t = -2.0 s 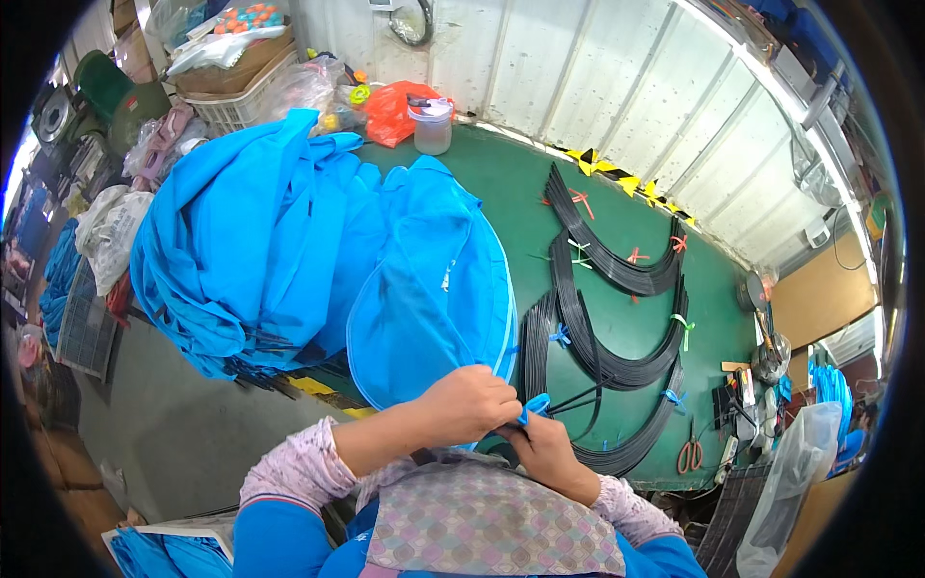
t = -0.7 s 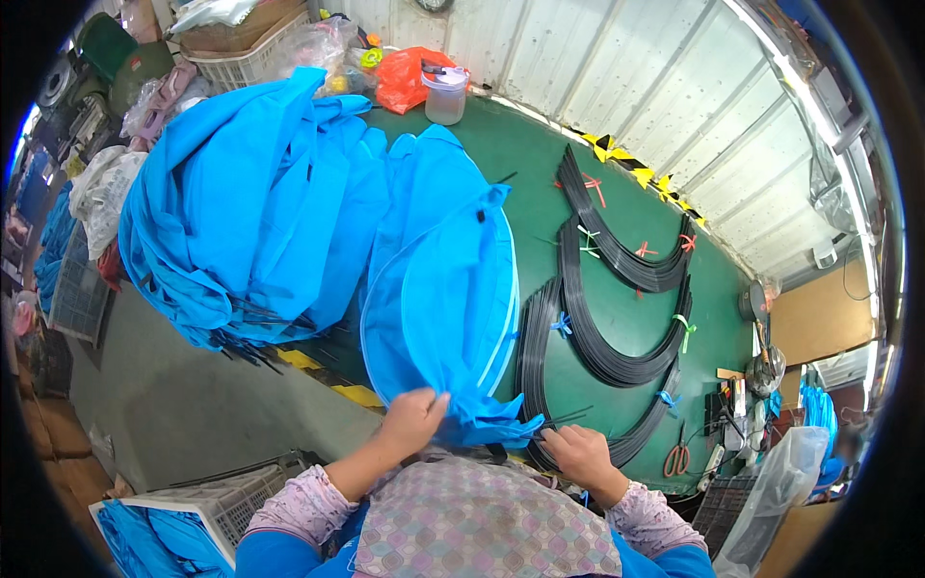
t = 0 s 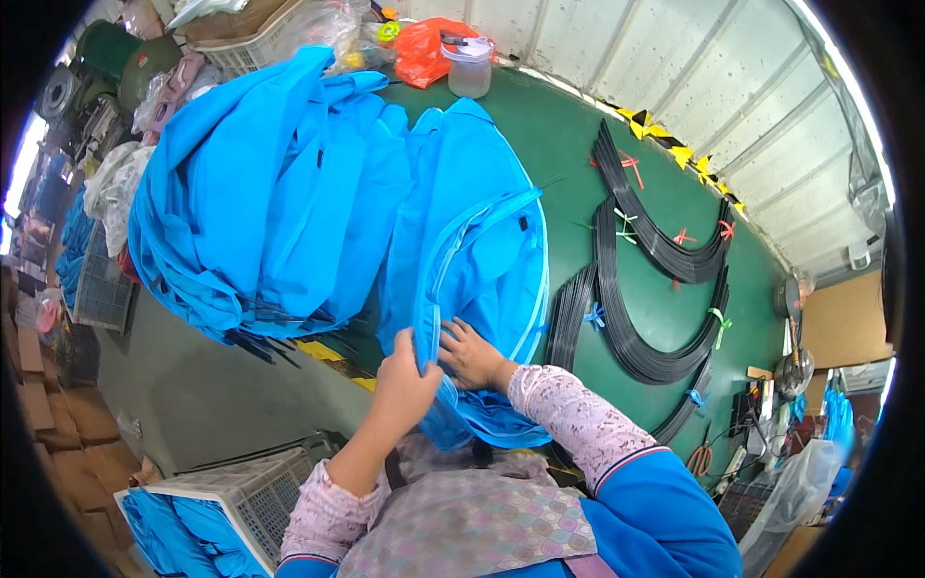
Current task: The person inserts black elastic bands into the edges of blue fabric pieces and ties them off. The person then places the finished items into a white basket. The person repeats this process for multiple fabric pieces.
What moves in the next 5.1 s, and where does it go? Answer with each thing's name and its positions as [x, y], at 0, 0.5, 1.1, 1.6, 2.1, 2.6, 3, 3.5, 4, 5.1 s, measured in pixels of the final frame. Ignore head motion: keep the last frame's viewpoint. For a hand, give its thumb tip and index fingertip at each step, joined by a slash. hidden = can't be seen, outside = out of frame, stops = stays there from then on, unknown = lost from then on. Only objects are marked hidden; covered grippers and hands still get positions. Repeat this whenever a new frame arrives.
blue fabric cover: [474, 311] [439, 277] [253, 115] [255, 168] stops
blue fabric cover: [470, 156] [470, 156] [470, 156] [470, 156] [468, 276] [469, 280] [468, 273] [467, 268] [466, 272] [462, 254]
long black strip: hidden hidden hidden hidden hidden [652, 551] [703, 513] [675, 455] [554, 491] [517, 389]
left hand: [432, 361]/[415, 333] [417, 312]/[363, 267] [160, 199]/[157, 182] [204, 253]/[201, 237] [451, 417]/[443, 423] [439, 414]/[436, 386] [453, 418]/[450, 396] [428, 409]/[429, 381] [419, 403]/[418, 371] [397, 339]/[411, 358]
right hand: [440, 378]/[428, 346] [448, 350]/[448, 311] [353, 320]/[338, 274] [549, 432]/[582, 411] [569, 407]/[581, 398] [601, 564]/[585, 544] [594, 510]/[581, 489] [560, 497]/[544, 482] [568, 498]/[557, 484] [553, 404]/[570, 394]

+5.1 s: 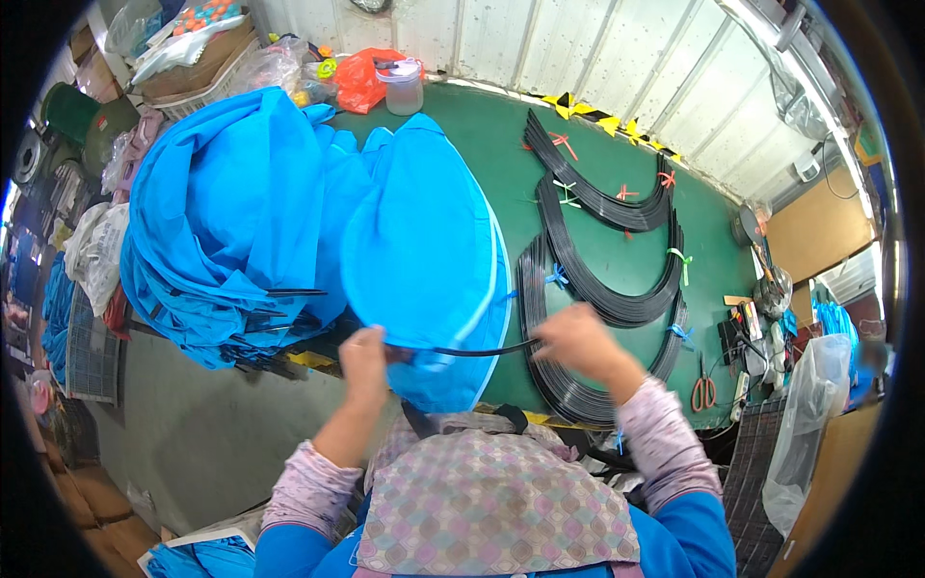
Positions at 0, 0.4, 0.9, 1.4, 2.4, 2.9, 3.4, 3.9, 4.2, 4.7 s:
blue fabric cover: [422, 246] [448, 269] [457, 260] [469, 227] [419, 230] [437, 232] [460, 268] [444, 252] [443, 238] [450, 216]
long black strip: [499, 350] [529, 395] [515, 401] [522, 307] [503, 261] hidden hidden hidden hidden hidden
medium black strip: hidden hidden hidden hidden [604, 377] [633, 380] [631, 344] [547, 381] [562, 315] [590, 268]
left hand: [378, 326]/[394, 342] [468, 376]/[442, 385] [504, 385]/[482, 396] [486, 302]/[470, 300] [451, 264]/[448, 263] [524, 304]/[515, 315] [441, 288]/[419, 321] [383, 240]/[376, 265] [488, 312]/[467, 335] [365, 282]/[360, 269]
right hand: [536, 355]/[549, 341] [528, 380]/[528, 376] [536, 340]/[532, 328] [575, 304]/[578, 293] [587, 378]/[585, 364] [569, 372]/[572, 361] [553, 395]/[554, 389] [561, 391]/[555, 379] [530, 337]/[531, 335] [527, 316]/[526, 308]

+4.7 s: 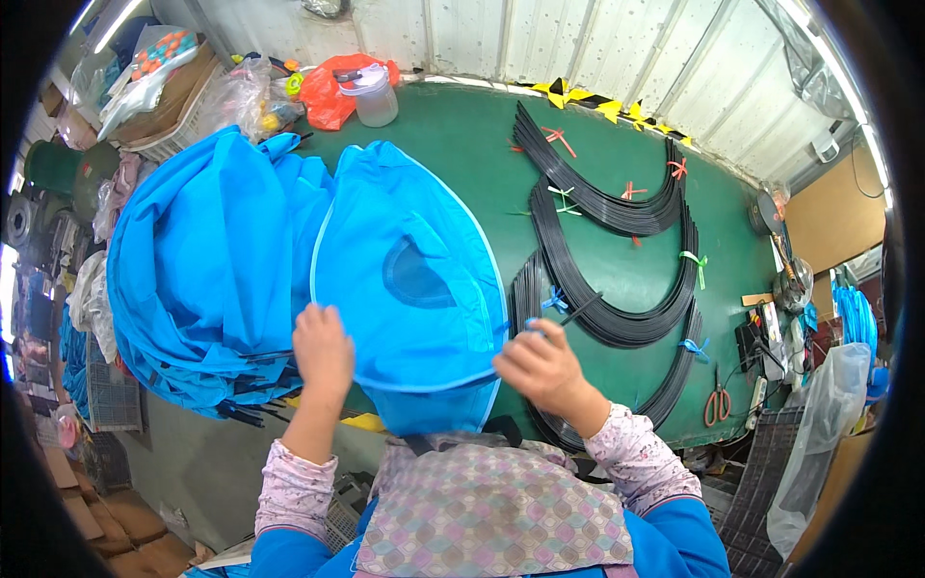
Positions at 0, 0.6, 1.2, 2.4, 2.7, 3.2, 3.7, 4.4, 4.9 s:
blue fabric cover: [409, 272] [414, 265] [401, 274] [389, 292] [412, 307] [400, 320] [420, 327] [307, 326] [332, 282]
short black strip: hidden hidden [630, 330] [579, 394] [599, 379] [501, 442] hidden hidden hidden
left hand: [341, 334]/[334, 323] [494, 345]/[487, 337] [436, 293]/[429, 294] [440, 379]/[411, 377] [370, 315]/[311, 295] [377, 348]/[378, 378] [352, 392]/[353, 394] [221, 478]/[169, 384] [282, 353]/[251, 321]
right hand: [507, 370]/[506, 363] [570, 219]/[583, 197] [548, 372]/[537, 344] [577, 408]/[574, 400] [511, 429]/[527, 426] [486, 452]/[499, 439] [503, 436]/[518, 419] [443, 387]/[420, 348] [345, 369]/[322, 347]

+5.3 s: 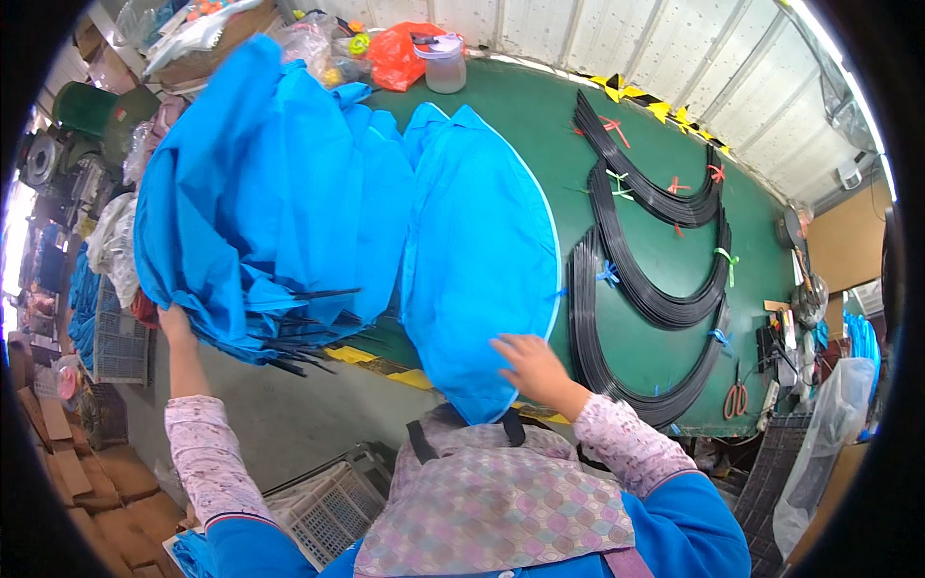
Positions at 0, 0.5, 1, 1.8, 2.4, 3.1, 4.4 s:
blue fabric cover: [224, 202] [250, 204] stops
blue fabric cover: [480, 260] [481, 265] [486, 271] [484, 269] [471, 260] [490, 278] [468, 207]
long black strip: hidden hidden [649, 480] [728, 413] [577, 399] [566, 418] [567, 254]
left hand: [173, 296]/[169, 287] [464, 420]/[457, 416] [487, 412]/[475, 397] [499, 420]/[481, 387] [426, 350]/[437, 369] [515, 403]/[487, 404] [514, 248]/[513, 249]
right hand: [503, 373]/[495, 342] [588, 401]/[599, 381] [610, 485]/[595, 455] [630, 459]/[612, 438] [587, 404]/[588, 396] [596, 424]/[579, 411] [624, 411]/[625, 394]

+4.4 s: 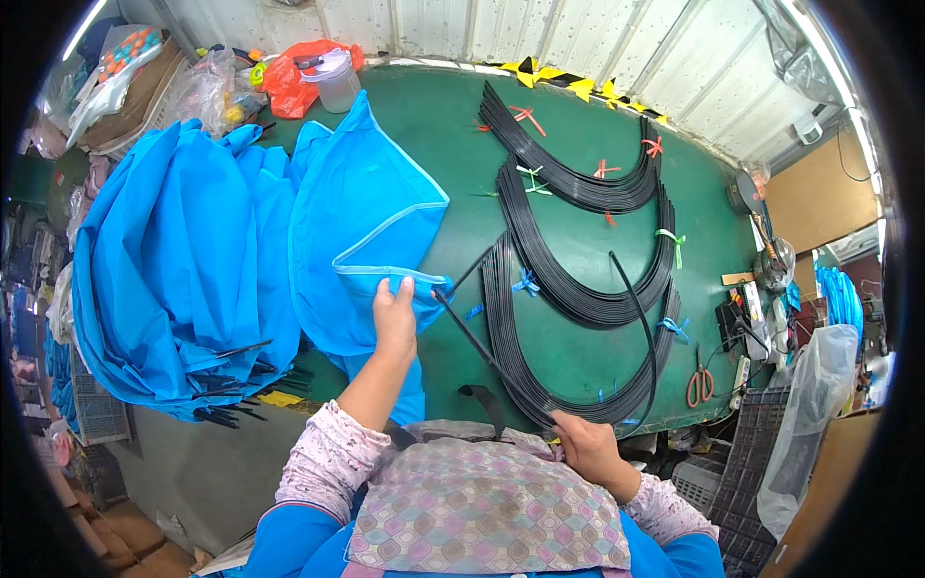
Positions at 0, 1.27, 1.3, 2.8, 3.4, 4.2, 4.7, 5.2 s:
blue fabric cover: [369, 231] [364, 283] [361, 280] [386, 255] [383, 275] [363, 296] [396, 317] [387, 311]
long black strip: [470, 272] [487, 384] [483, 373] hidden hidden hidden hidden hidden
medium black strip: [571, 423] [510, 416] [520, 409] [548, 283] [517, 248] [550, 344] hidden hidden
short black strip: hidden hidden hidden hidden [582, 375] [566, 389] [532, 405] [550, 408]
left hand: [409, 275]/[410, 275] [315, 267]/[308, 304] [300, 262]/[296, 300] [461, 336]/[466, 331] [421, 284]/[414, 287] [434, 360]/[443, 356] [390, 309]/[362, 304] [330, 336]/[335, 365]
right hand: [553, 433]/[551, 416] [504, 422]/[507, 409] [524, 414]/[526, 403] [554, 204]/[561, 185] [545, 372]/[544, 362] [524, 412]/[521, 390] [522, 416]/[530, 409] [498, 428]/[501, 414]

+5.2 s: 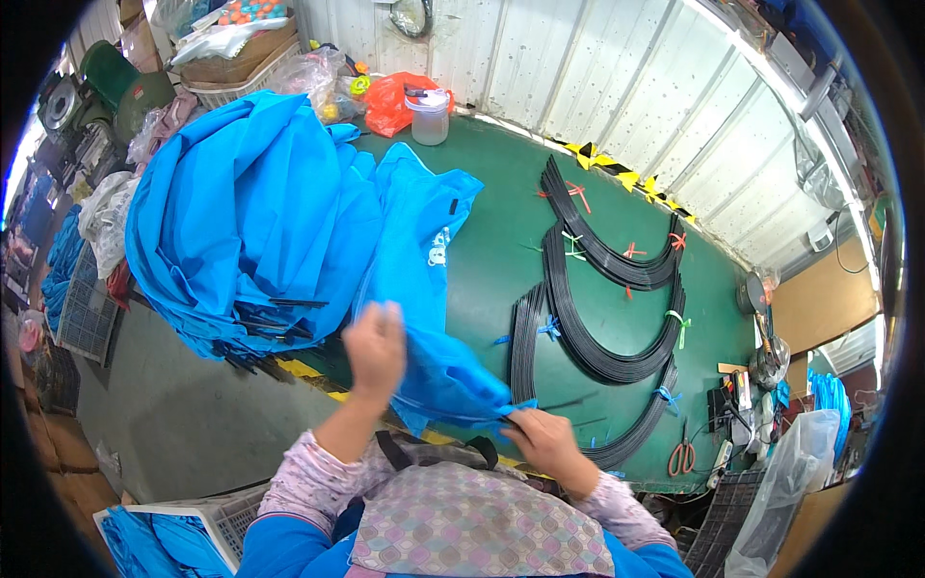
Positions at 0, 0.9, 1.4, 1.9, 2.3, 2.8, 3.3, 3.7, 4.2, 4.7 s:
blue fabric cover: [426, 318] [442, 306] [403, 276] [367, 238] [222, 197] [230, 205] stops
blue fabric cover: [402, 173] [402, 173] [402, 173] [402, 173] [402, 173] [402, 173] [443, 279] [435, 259] stops
long black strip: hidden hidden hidden hidden hidden hidden hidden [562, 510] [629, 509] [610, 505]
left hand: [394, 306]/[385, 335] [415, 332]/[411, 332] [369, 315]/[326, 269] [310, 272]/[290, 243] [130, 278]/[132, 267] [129, 287]/[111, 289] [417, 419]/[413, 420] [407, 371]/[401, 363] [408, 385]/[399, 356] [405, 386]/[401, 358]
right hand: [507, 432]/[513, 419] [435, 371]/[418, 346] [421, 361]/[419, 319] [358, 335]/[342, 277] [368, 394]/[367, 353] [450, 417]/[467, 380] [527, 434]/[532, 424] [507, 506]/[499, 480] [550, 529]/[538, 507] [523, 524]/[517, 505]

